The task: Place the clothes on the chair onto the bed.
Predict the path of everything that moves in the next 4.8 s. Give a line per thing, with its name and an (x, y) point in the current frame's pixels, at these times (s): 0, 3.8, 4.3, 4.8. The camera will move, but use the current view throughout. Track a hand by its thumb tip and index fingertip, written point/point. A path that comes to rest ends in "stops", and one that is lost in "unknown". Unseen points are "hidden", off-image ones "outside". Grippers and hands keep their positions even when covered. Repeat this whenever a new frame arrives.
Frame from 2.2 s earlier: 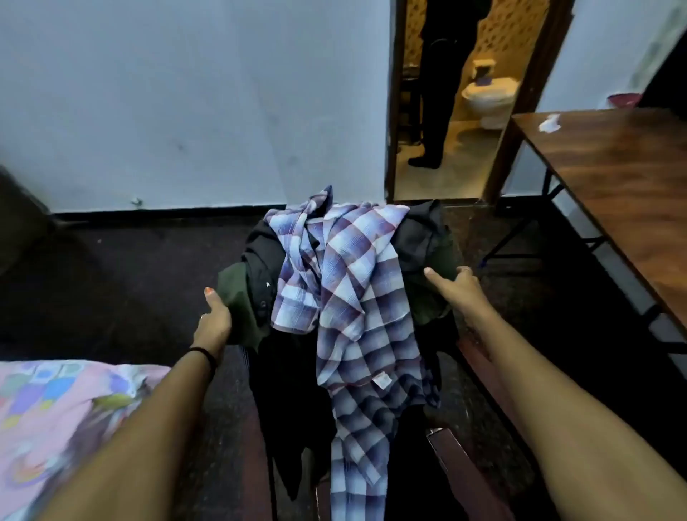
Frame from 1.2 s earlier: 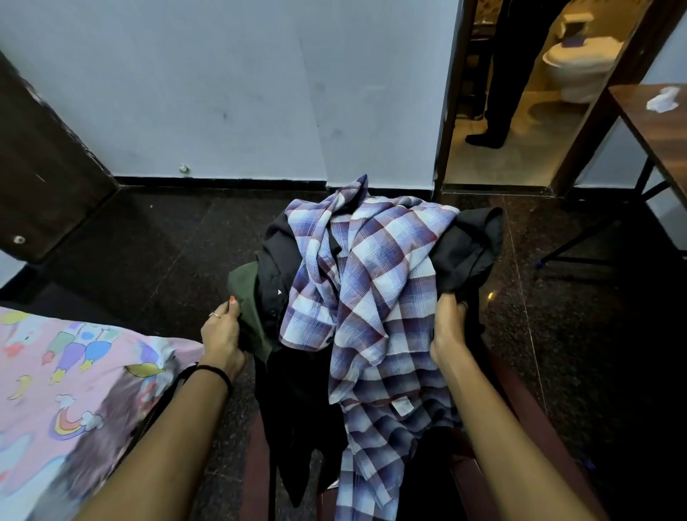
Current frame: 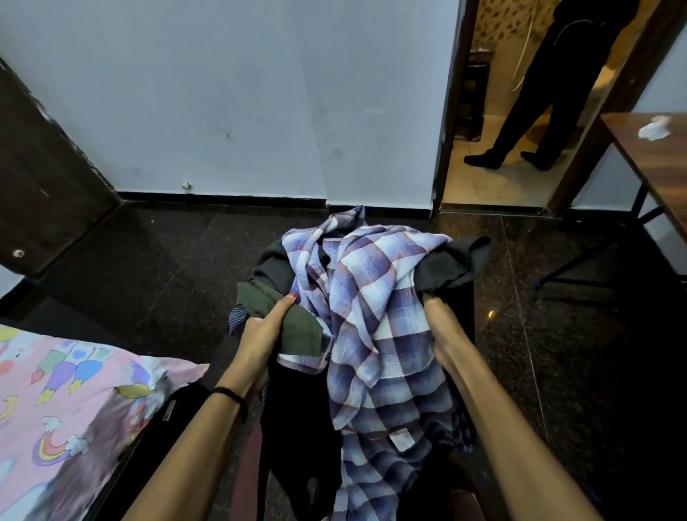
pile of clothes with plaid shirt: (360, 338) outside outside outside
left hand: (299, 299)/(302, 311) outside outside outside
right hand: (412, 287)/(398, 295) outside unknown

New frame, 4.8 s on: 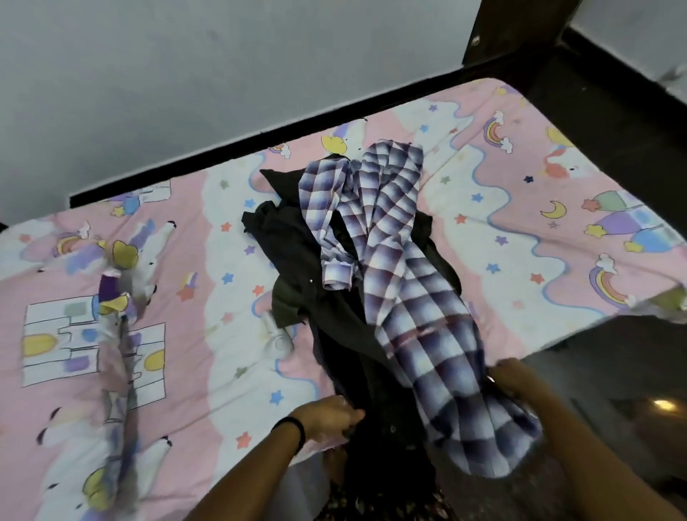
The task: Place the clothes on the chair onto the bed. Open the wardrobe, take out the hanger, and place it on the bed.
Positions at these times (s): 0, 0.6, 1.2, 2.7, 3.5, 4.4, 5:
pile of clothes with plaid shirt: (370, 295) (388, 290) (388, 290) hidden hidden hidden hidden
left hand: (364, 404)/(359, 419) (369, 303)/(356, 315) outside unknown
right hand: (477, 365)/(485, 374) (478, 325)/(482, 335) outside unknown

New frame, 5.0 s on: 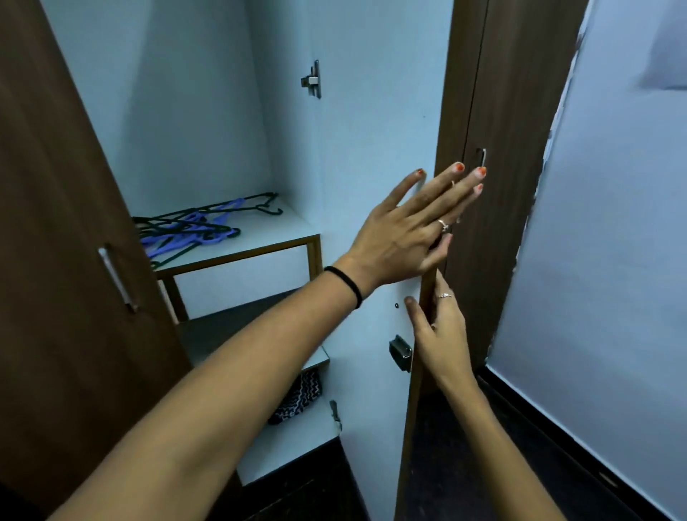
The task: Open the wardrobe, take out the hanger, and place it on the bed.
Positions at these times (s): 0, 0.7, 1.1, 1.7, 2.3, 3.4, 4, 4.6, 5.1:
right wooden wardrobe door: (376, 215) (391, 224) (380, 236) stops
left wooden wardrobe door: (64, 279) (64, 279) (64, 279) (64, 279) (6, 204) outside outside outside outside
left hand: (446, 226)/(471, 180) (475, 218)/(499, 177) (279, 248)/(270, 208) (131, 218)/(103, 178) (111, 210)/(96, 152) outside unknown
right hand: (408, 293)/(426, 259) (444, 293)/(463, 264) (293, 319)/(317, 270) (136, 298)/(150, 248) (134, 280)/(146, 265) outside outside outside outside/(2, 362)

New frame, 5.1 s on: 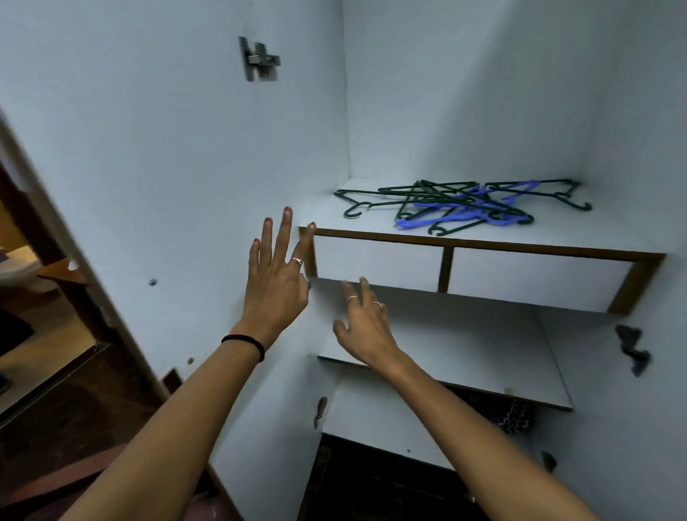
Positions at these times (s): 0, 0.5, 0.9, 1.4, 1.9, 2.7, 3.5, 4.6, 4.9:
green plastic hanger: (483, 202) (483, 202) (483, 202) (469, 185) (483, 157) (440, 149) (439, 160) (435, 157) (427, 157)
green plastic hanger: (440, 190) (440, 190) (440, 190) (440, 190) (426, 183) (435, 153) (447, 165) (443, 159) (436, 160)
green plastic hanger: (542, 190) (542, 190) (542, 190) (542, 190) (542, 190) (542, 190) (540, 188) (460, 170) (420, 173)
left hand: (298, 278)/(306, 222) (389, 239)/(400, 200) (383, 216)/(383, 186) (387, 195)/(386, 178) (430, 196)/(427, 199) (423, 145)/(417, 147) (425, 159)/(429, 150) (431, 144)/(433, 147) (426, 135)/(422, 147)
right hand: (335, 316)/(347, 277) (444, 236)/(456, 210) (443, 205)/(449, 185) (463, 172)/(462, 174) (491, 151)/(489, 152) (450, 136)/(446, 136) (561, 206)/(567, 202) (464, 125)/(462, 127) (425, 126)/(418, 116)

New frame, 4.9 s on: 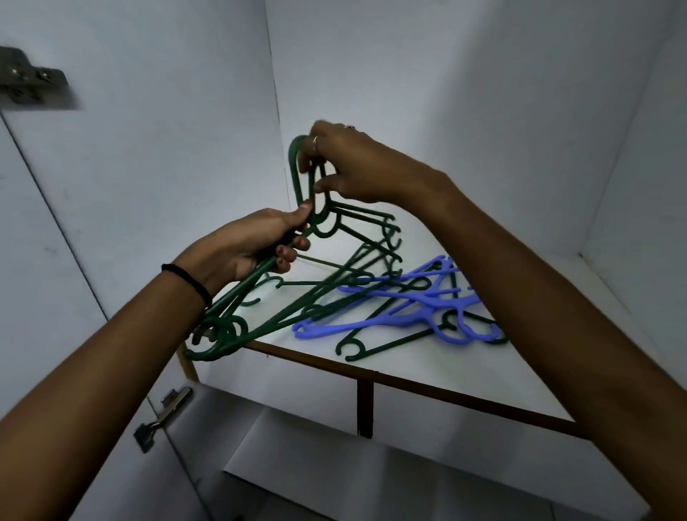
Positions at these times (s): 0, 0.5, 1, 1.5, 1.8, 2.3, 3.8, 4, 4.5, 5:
green plastic hanger: (301, 252) (269, 244) (278, 249) (294, 233) (296, 239) (307, 244) (276, 238) (253, 243) (198, 245) (163, 265)
green plastic hanger: (303, 265) (271, 258) (281, 260) (297, 246) (298, 249) (312, 254) (281, 246) (260, 248) (204, 252) (174, 270)
green plastic hanger: (317, 263) (278, 261) (288, 265) (303, 254) (304, 257) (318, 260) (287, 251) (265, 256) (212, 260) (182, 279)
blue plastic hanger: (435, 292) (446, 286) (446, 292) (396, 259) (383, 308) (403, 283) (303, 224) (275, 228) (219, 237) (185, 254)
blue plastic hanger: (392, 312) (392, 312) (392, 312) (392, 312) (398, 322) (418, 294) (313, 230) (287, 234) (235, 242) (202, 260)
green plastic hanger: (408, 328) (408, 328) (408, 328) (408, 328) (408, 328) (408, 328) (408, 328) (408, 328) (435, 323) (440, 301)
left hand: (316, 206)/(307, 228) (290, 227)/(274, 236) (301, 228)/(294, 240) (316, 214)/(302, 223) (318, 218)/(305, 226) (329, 225)/(327, 229) (319, 227)/(332, 221) (297, 231)/(309, 224) (233, 237)/(259, 226) (190, 257)/(224, 239)
right hand: (315, 191)/(303, 174) (421, 328)/(432, 295) (433, 324)/(419, 302) (450, 249)/(432, 245) (417, 329)/(406, 312) (439, 288)/(416, 276) (395, 162)/(365, 128) (452, 275)/(455, 247) (500, 328)/(492, 327) (477, 273)/(487, 287)

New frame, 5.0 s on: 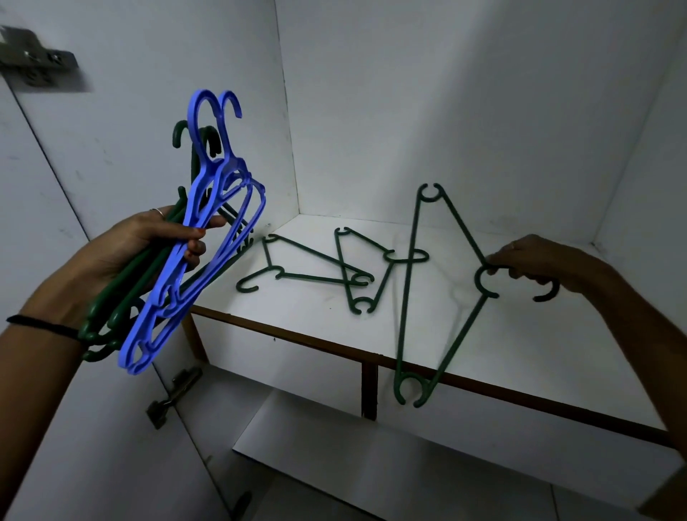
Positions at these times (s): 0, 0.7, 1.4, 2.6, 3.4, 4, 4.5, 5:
green plastic hanger: (172, 242) (163, 229) (194, 217) (259, 221) (198, 239) (170, 270) (214, 295) outside
green plastic hanger: (182, 250) (173, 236) (202, 223) (266, 226) (205, 244) (177, 272) (221, 300) outside
green plastic hanger: (190, 258) (180, 242) (208, 229) (271, 229) (211, 247) (183, 275) (227, 303) outside
blue plastic hanger: (193, 236) (182, 231) (216, 218) (282, 216) (219, 237) (188, 262) (237, 298) outside
blue plastic hanger: (209, 242) (197, 234) (227, 219) (285, 214) (225, 242) (194, 264) (236, 304) outside
green plastic hanger: (445, 288) (342, 257) (336, 256) (373, 149) (233, 241) (200, 279) (215, 318) outside
green plastic hanger: (365, 266) (365, 266) (363, 270) (398, 191) (244, 249) (215, 285) (258, 308) outside
green plastic hanger: (306, 264) (306, 264) (306, 264) (306, 264) (306, 264) (337, 262) (209, 327) hidden
left hand: (197, 236)/(231, 221) (180, 236)/(214, 225) (224, 221)/(247, 212) (298, 211)/(306, 201) (244, 218)/(252, 211) (213, 259)/(223, 241) (258, 288)/(251, 260) outside/(70, 473)
right hand: (484, 259)/(494, 274) (386, 253)/(396, 243) (378, 263)/(381, 268) (398, 144)/(405, 143) (260, 193)/(247, 210) (350, 289)/(351, 275) (252, 300)/(259, 316) (143, 511)/(157, 502)

